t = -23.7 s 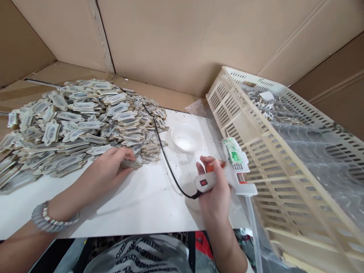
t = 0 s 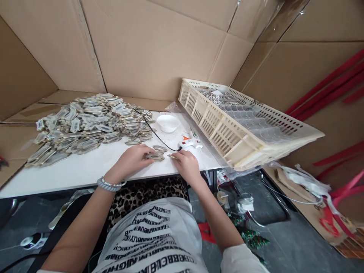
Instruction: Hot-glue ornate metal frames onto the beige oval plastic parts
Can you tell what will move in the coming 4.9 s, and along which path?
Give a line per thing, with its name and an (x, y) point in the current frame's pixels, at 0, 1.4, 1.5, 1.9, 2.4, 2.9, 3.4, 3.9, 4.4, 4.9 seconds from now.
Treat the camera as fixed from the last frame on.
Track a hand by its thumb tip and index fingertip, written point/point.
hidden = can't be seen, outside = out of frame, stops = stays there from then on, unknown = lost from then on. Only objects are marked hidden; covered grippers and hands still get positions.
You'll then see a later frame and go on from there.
ornate oval frame: hidden hidden hidden (149, 155) (149, 158) (149, 159) (146, 163) stops
ornate oval frame: (156, 156) (153, 160) (153, 160) (157, 164) (156, 157) (156, 160) (153, 158) stops
ornate oval frame: hidden hidden hidden hidden hidden (171, 159) (160, 155) (158, 160) (155, 161) (155, 161)
ornate oval frame: (160, 149) (160, 149) (160, 149) (160, 149) (160, 149) (160, 149) (160, 149) (167, 152) (165, 152) hidden
clear plastic film piece: hidden hidden hidden hidden (142, 166) (134, 159) (127, 153) (97, 156) (107, 154) (101, 154)
left hand: (158, 158)/(154, 154) (151, 163)/(147, 159) (152, 163)/(148, 160) (150, 161)/(147, 159) (149, 162)/(151, 157) (153, 166)/(154, 160) (119, 164)/(127, 148) (98, 165)/(105, 154) (110, 164)/(114, 155) (104, 156)/(102, 154)
right hand: (174, 159)/(170, 157) (158, 161)/(157, 158) (157, 162)/(156, 160) (159, 168)/(162, 167) (159, 160)/(160, 158) (172, 167)/(168, 166) (163, 162)/(157, 156) (163, 158)/(161, 153) (162, 155)/(159, 152) (153, 163)/(150, 154)

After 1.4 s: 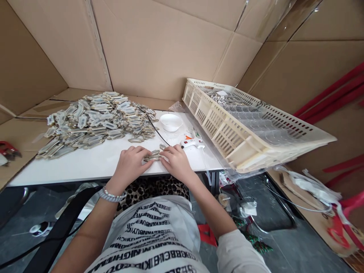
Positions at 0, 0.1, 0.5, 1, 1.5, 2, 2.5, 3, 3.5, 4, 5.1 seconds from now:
ornate oval frame: hidden hidden (151, 153) (150, 155) (150, 156) (147, 159) stops
ornate oval frame: hidden hidden hidden hidden (172, 157) (161, 153) (159, 157) (156, 158) stops
clear plastic film piece: hidden hidden hidden (143, 162) (136, 155) (129, 148) (101, 150) (111, 149) (105, 148) (104, 151) (107, 150)
left hand: (152, 160)/(149, 156) (153, 160)/(150, 157) (151, 158)/(148, 156) (150, 159)/(152, 154) (154, 163)/(156, 157) (121, 159)/(129, 144) (101, 159)/(108, 149) (113, 159)/(117, 150) (107, 150)/(106, 149) (110, 146)/(108, 150) (111, 148)/(110, 153)
right hand: (159, 158)/(158, 155) (158, 159)/(157, 157) (160, 165)/(163, 165) (160, 157)/(162, 155) (173, 164)/(168, 164) (164, 159)/(158, 154) (164, 156)/(162, 150) (163, 153)/(160, 150) (154, 160)/(152, 151) (152, 158)/(148, 151) (159, 154)/(154, 147)

